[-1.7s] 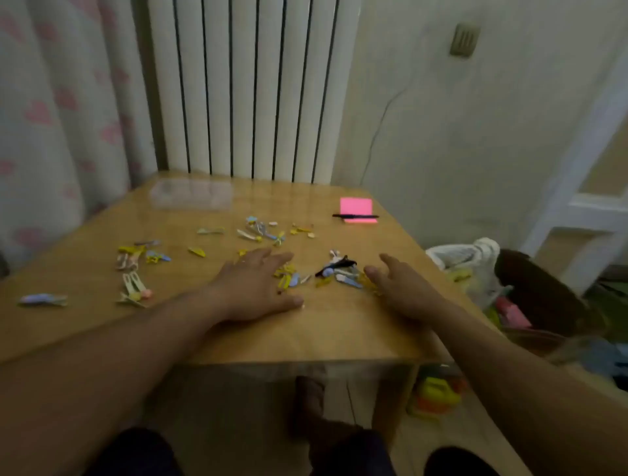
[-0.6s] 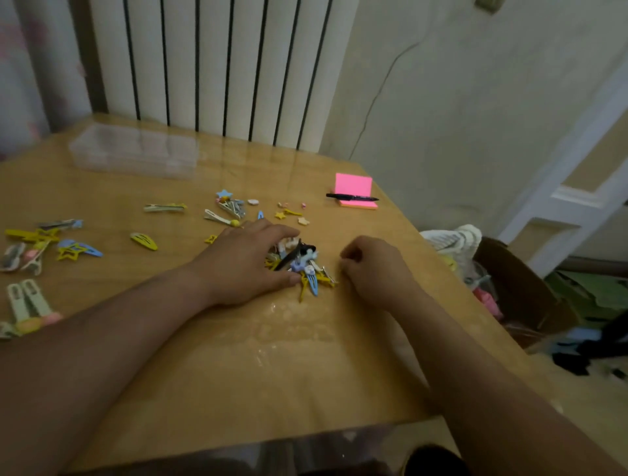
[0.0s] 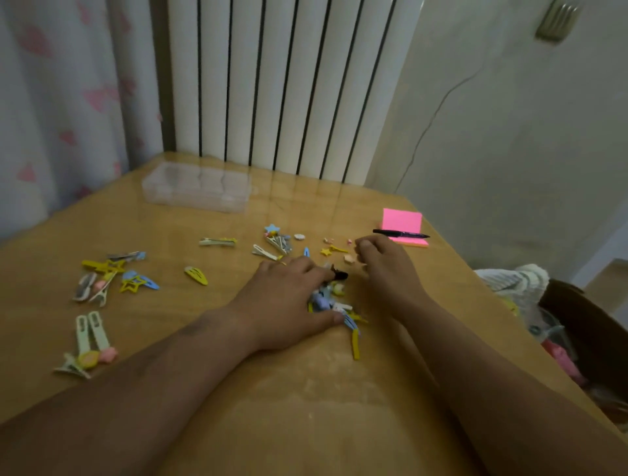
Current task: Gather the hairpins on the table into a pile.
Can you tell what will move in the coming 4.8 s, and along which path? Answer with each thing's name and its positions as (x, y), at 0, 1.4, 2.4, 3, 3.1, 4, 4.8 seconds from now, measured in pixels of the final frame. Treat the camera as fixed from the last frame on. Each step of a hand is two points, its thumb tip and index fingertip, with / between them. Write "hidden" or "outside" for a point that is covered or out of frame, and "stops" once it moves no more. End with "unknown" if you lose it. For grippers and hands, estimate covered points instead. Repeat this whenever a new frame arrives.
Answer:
pile of colorful hairpins: (332, 297) (312, 297) (290, 301) (289, 306) (281, 306) (235, 306) (246, 308)
left hand: (345, 312)/(338, 266) (274, 239)/(277, 222) (238, 235)/(242, 235) (292, 258)/(301, 268) (270, 259)/(284, 260) (210, 278)/(206, 268) (224, 247)/(235, 259)
right hand: (363, 244)/(352, 247) (309, 243)/(290, 251) (311, 254)/(300, 252) (308, 264)/(301, 252) (302, 266)/(297, 253) (265, 265)/(257, 287) (290, 239)/(285, 252)

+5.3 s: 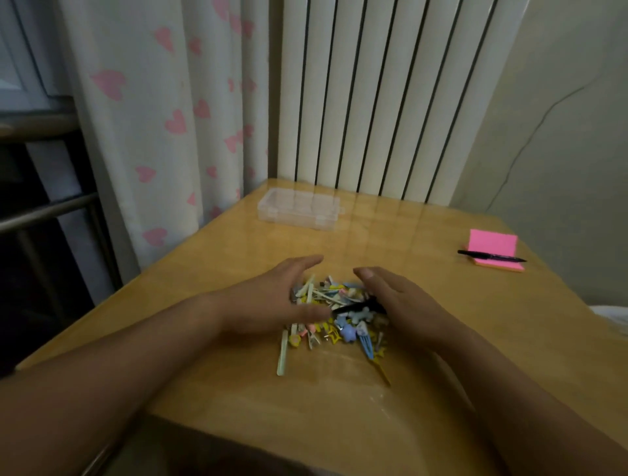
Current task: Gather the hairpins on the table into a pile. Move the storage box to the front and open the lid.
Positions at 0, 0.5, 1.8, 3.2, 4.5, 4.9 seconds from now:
clear plastic storage box: (299, 208) (299, 208) (299, 208) (300, 206) (439, 271) (443, 274)
pile of colorful hairpins: (332, 314) (349, 309) (377, 326) (374, 320) stops
left hand: (333, 312)/(327, 254) (368, 343)/(357, 262) (415, 302)/(402, 271) (280, 209)/(282, 217) (399, 255)/(388, 273) (436, 289)/(417, 250)
right hand: (364, 271)/(353, 270) (349, 292)/(360, 264) (386, 281)/(386, 261) (391, 247)/(380, 263) (468, 301)/(489, 278) (460, 298)/(499, 284)

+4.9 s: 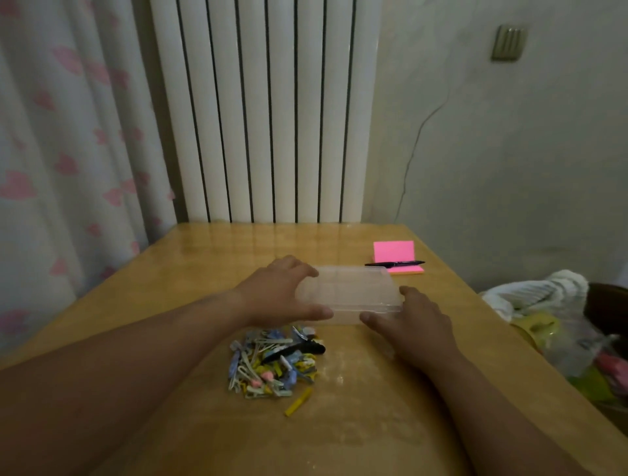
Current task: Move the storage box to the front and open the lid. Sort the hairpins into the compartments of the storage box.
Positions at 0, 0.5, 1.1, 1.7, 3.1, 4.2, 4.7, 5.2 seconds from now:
clear plastic storage box: (350, 292) (345, 295) (328, 292) (294, 284) stops
left hand: (332, 313)/(318, 274) (337, 270)/(320, 267) (290, 258)/(281, 266) (245, 280)/(247, 286) (254, 285)/(258, 298) (254, 284)/(257, 301) (284, 299)/(287, 295) (277, 293)/(281, 291)
right hand: (361, 315)/(398, 291) (363, 313)/(401, 278) (362, 313)/(380, 284) (363, 289)/(368, 277) (308, 312)/(301, 309) (290, 285)/(298, 291) (289, 320)/(280, 318) (276, 330)/(274, 323)

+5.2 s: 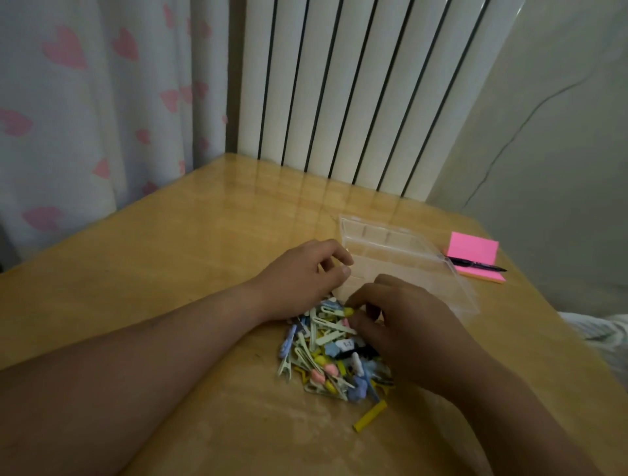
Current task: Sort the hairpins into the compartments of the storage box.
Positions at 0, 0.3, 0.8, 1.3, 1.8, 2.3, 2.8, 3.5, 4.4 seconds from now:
pale hair clip with yellow ornament: (339, 311) (362, 279) (376, 235) (354, 256) stops
left hand: (348, 266)/(352, 265) (337, 265)/(349, 267) (324, 259)/(344, 252) (324, 258)/(344, 252) (325, 262)/(347, 254) (351, 273)/(354, 267) stops
right hand: (346, 313)/(342, 302) (371, 290)/(364, 287) (379, 244)/(376, 246) (355, 254)/(364, 265) (398, 254)/(392, 259) (376, 286)/(367, 286) (355, 309)/(358, 313) (357, 315)/(358, 314) (385, 233)/(385, 233)

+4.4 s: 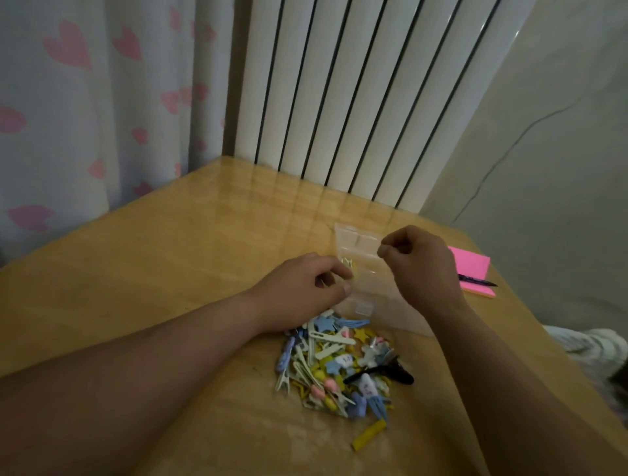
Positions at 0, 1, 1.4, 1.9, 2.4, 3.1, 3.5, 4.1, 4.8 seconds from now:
small yellow hair clip: (381, 250) (368, 260) (349, 264) (354, 271) stops
small pink hair clip: hidden hidden hidden hidden (377, 335) (374, 254) (362, 264) (368, 276) hidden
left hand: (350, 284)/(350, 276) (349, 284)/(348, 267) (349, 285)/(345, 262) (349, 285)/(350, 285) (348, 286)/(350, 287) (349, 284)/(349, 281) (349, 286)/(349, 281) (348, 283)/(352, 280) (339, 273)/(344, 264)
right hand: (383, 245)/(384, 246) (373, 254)/(373, 260) (350, 256)/(358, 266) (392, 281)/(391, 300) (387, 338)/(376, 325) (376, 250)/(379, 258) (365, 260)/(374, 272) (391, 273)/(389, 278) (349, 341)/(345, 335)

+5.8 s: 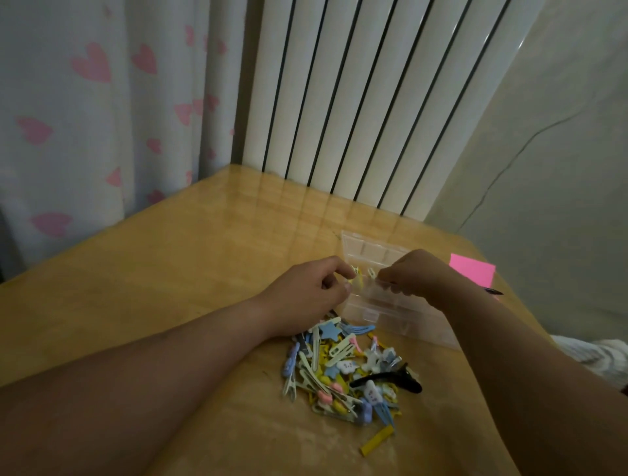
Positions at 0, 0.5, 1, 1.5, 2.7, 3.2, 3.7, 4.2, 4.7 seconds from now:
pale green hair clip: hidden (338, 355) (333, 355) (333, 349) (383, 275) (383, 290) stops
pale hair clip with pink ornament: hidden hidden hidden hidden (339, 340) (339, 340) (334, 340) (342, 331) (396, 273)
left hand: (349, 282)/(355, 278) (350, 281)/(355, 278) (348, 282)/(357, 277) (348, 283)/(357, 277) (359, 299)/(359, 294) (356, 297)/(360, 290) (348, 288)/(355, 299) stops
right hand: (383, 281)/(387, 291) (405, 266)/(400, 268) (349, 351)/(344, 343) (351, 352)/(351, 344) (388, 274)/(393, 276) (403, 261)/(403, 270) (355, 336)/(351, 333) (353, 339)/(357, 340) (403, 284)/(406, 291)

